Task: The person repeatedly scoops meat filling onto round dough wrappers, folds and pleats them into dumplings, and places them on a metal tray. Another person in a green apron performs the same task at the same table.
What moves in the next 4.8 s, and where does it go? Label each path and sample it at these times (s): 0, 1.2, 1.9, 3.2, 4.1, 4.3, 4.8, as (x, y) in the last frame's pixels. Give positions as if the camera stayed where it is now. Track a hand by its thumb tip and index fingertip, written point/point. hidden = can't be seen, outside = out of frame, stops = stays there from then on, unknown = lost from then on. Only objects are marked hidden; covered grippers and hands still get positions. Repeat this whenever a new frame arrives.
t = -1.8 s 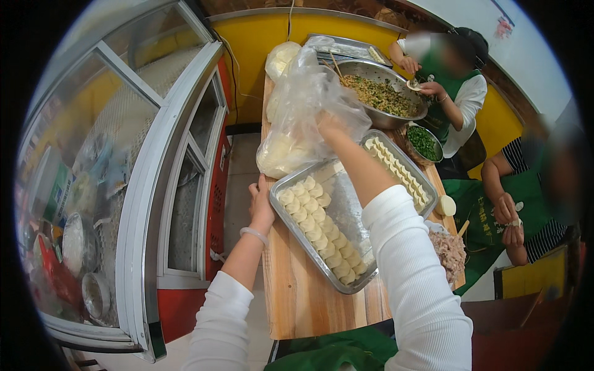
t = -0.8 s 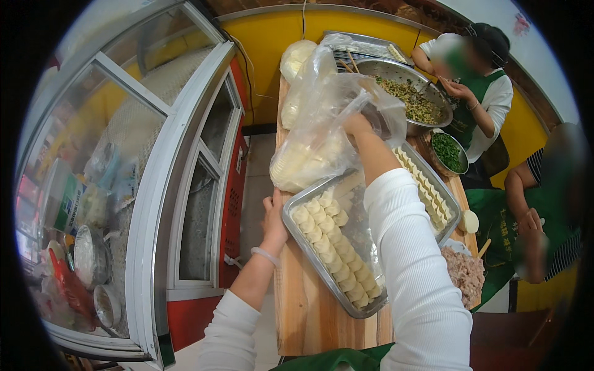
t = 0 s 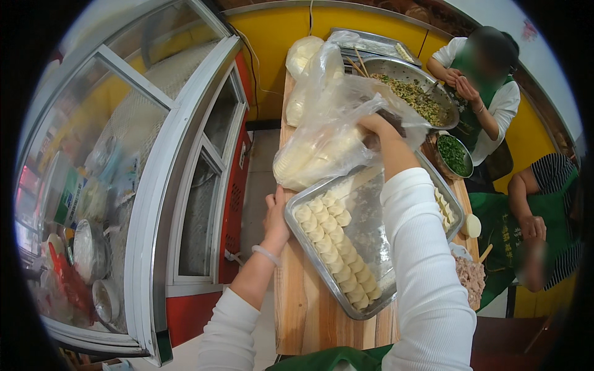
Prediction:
clear plastic bag of wrappers: (336, 134) (359, 125) (352, 129) (353, 126) (354, 123) (348, 120) (356, 115)
stack of round dough wrappers: hidden hidden hidden hidden (378, 118) (377, 106) (446, 273)
left hand: (305, 200)/(287, 178) (307, 197)/(292, 174) (303, 199)/(289, 178) (305, 200)/(293, 179) (305, 199)/(293, 179) (305, 196)/(294, 177) (278, 180)/(275, 172)
right hand: (363, 117)/(364, 120) (370, 114)/(369, 108) (362, 114)/(363, 107) (362, 116)/(360, 109) (361, 105)/(361, 99) (366, 103)/(364, 98) (443, 263)/(422, 241)

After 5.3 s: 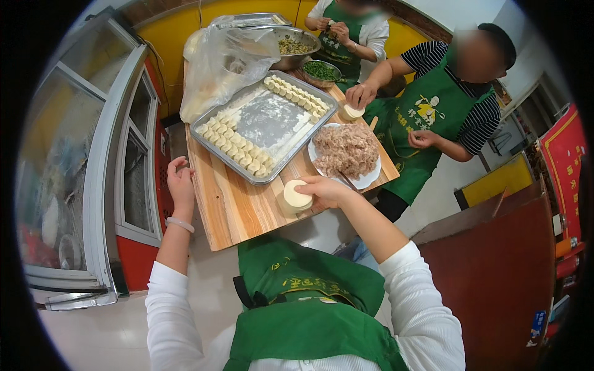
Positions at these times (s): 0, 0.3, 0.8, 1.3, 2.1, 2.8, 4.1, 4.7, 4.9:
round dough wrapper / dumpling: hidden hidden hidden hidden (301, 195) (300, 191) (332, 233) (336, 219) (334, 216)
wooden filling spatula: (347, 181) (347, 181) (347, 181) (347, 181) (347, 181) (347, 181) (340, 176) (335, 173) (354, 179)
left hand: (187, 167)/(185, 157) (194, 136)/(191, 127) (229, 71)/(214, 48) (249, 79)/(249, 81) (286, 216)/(278, 197) (293, 187)/(291, 179) (329, 224)/(338, 225) (332, 212)/(341, 206) (330, 209)/(338, 204)
right hand: (296, 189)/(290, 189) (304, 191)/(306, 180) (326, 206)/(325, 200) (324, 220)/(323, 211) (326, 221)/(330, 198) (326, 234)/(323, 220) (351, 179)/(348, 178) (348, 178)/(345, 176) (368, 186)/(362, 183)

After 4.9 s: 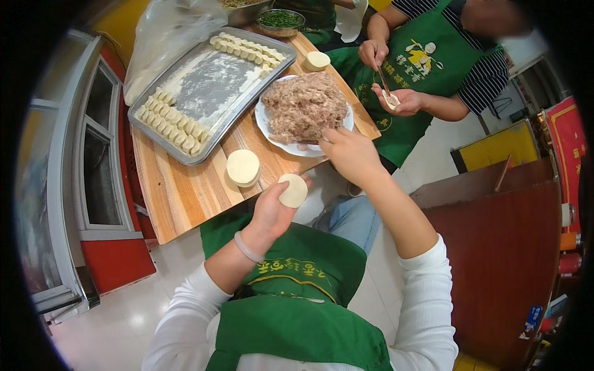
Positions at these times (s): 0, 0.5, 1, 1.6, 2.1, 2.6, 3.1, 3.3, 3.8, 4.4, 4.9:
round dough wrapper / dumpling: (292, 190) (296, 182) (296, 170) (318, 167) (311, 166) (311, 166) (305, 166) (302, 165) (298, 164) stops
wooden filling spatula: (314, 142) (297, 140) (324, 151) (331, 152) (334, 157) (321, 164) (326, 160) (314, 168) (320, 163) (319, 164) (315, 170)
left hand: (286, 181)/(300, 173) (289, 172)/(303, 165) (289, 158)/(303, 153) (304, 151)/(319, 143) (298, 153)/(317, 148) (293, 150)/(311, 141) (288, 147)/(308, 141) (283, 146)/(303, 139) (276, 145)/(299, 140) (273, 147)/(298, 142) (272, 152)/(295, 147)
right hand: (333, 150)/(326, 147) (314, 149)/(308, 143) (341, 167)/(334, 155) (348, 165)/(341, 156) (354, 165)/(347, 156) (338, 184)/(332, 166) (341, 169)/(332, 161) (334, 190)/(325, 175) (337, 175)/(328, 166) (334, 175)/(326, 165) (338, 188)/(328, 175)

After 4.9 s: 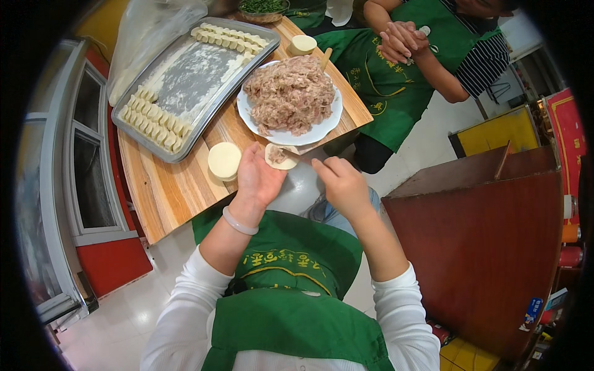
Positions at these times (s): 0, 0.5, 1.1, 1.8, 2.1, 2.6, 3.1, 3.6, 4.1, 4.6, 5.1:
round dough wrapper / dumpling: (281, 156) (283, 175) (277, 176) (266, 181) (269, 184) (267, 193) (266, 199) (268, 196) (273, 193) (275, 197) (276, 200)
wooden filling spatula: (303, 159) (301, 184) (308, 184) (310, 147) stops
left hand: (257, 142)/(282, 136) (262, 162)/(289, 157) (255, 159)/(285, 158) (255, 169)/(276, 166) (262, 178)/(280, 173) (267, 192)/(277, 178) (258, 186)/(279, 181) (258, 185)/(282, 181) (261, 177)/(281, 181) (264, 182)/(278, 178) (266, 187)/(283, 189)
right hand: (328, 177)/(316, 164) (325, 186)/(323, 186) (330, 183)/(328, 188) (286, 195)/(285, 187) (277, 187)/(279, 179) (275, 188)/(273, 181) (270, 193)/(266, 192) (272, 191)/(272, 185) (291, 179)/(281, 176) (276, 182)/(259, 175) (273, 185)/(252, 181)

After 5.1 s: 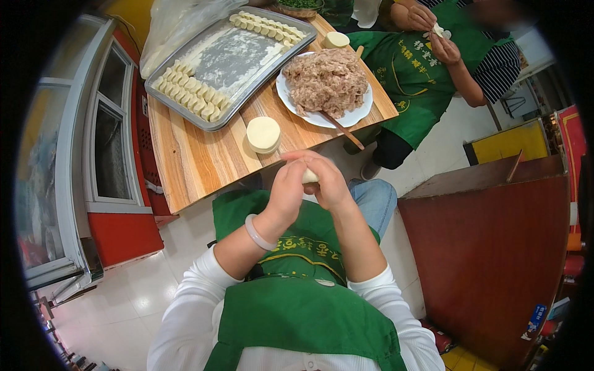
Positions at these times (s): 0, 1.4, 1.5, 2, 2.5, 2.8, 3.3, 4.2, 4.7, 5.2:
round dough wrapper / dumpling: (309, 175) (311, 149) (311, 149) (304, 162) (305, 166) (302, 177) (300, 166) (274, 175) (201, 117) (205, 76)
left hand: (301, 162)/(316, 166) (301, 154)/(305, 163) (299, 153)/(305, 162) (296, 150)/(297, 161) (300, 172)/(310, 157) (301, 181)/(310, 166) (298, 175)/(303, 154) (285, 187)/(280, 165) (226, 167)/(225, 149) (213, 167)/(211, 165)
right hand: (308, 160)/(287, 155) (327, 147)/(321, 145) (326, 148)/(321, 144) (314, 159)/(311, 156) (311, 160)/(310, 157) (304, 170)/(302, 166) (314, 157)/(310, 152) (280, 193)/(276, 179) (219, 109)/(222, 103) (211, 70)/(216, 67)

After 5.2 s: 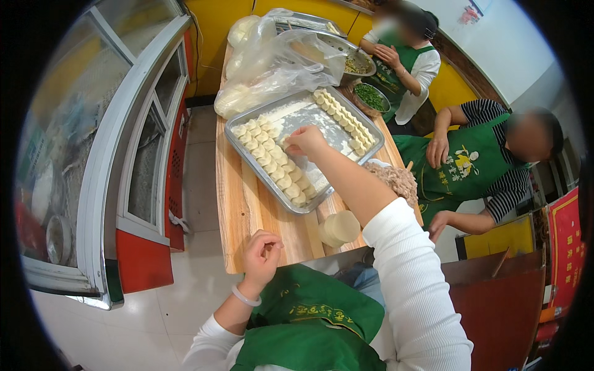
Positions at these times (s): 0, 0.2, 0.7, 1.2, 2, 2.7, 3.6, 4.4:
wooden filling spatula: hidden hidden hidden (384, 228) (387, 232) (381, 235) (373, 243) (378, 257)
round dough wrapper / dumpling: (346, 225) (346, 225) (346, 225) (345, 225) (377, 267) (370, 238) (369, 236) (365, 254)
left hand: (278, 243)/(278, 242) (278, 247)/(279, 245) (283, 236)/(286, 233) (328, 225)/(327, 210) (361, 247)/(377, 251) (359, 217)/(372, 218) (354, 216)/(369, 216) (350, 238)/(367, 240)
right hand: (285, 140)/(291, 139) (277, 140)/(283, 139) (309, 131)/(301, 120) (389, 237)/(389, 226) (396, 245)/(394, 238) (393, 244)/(392, 238) (386, 263)/(383, 252) (393, 264)/(388, 261)

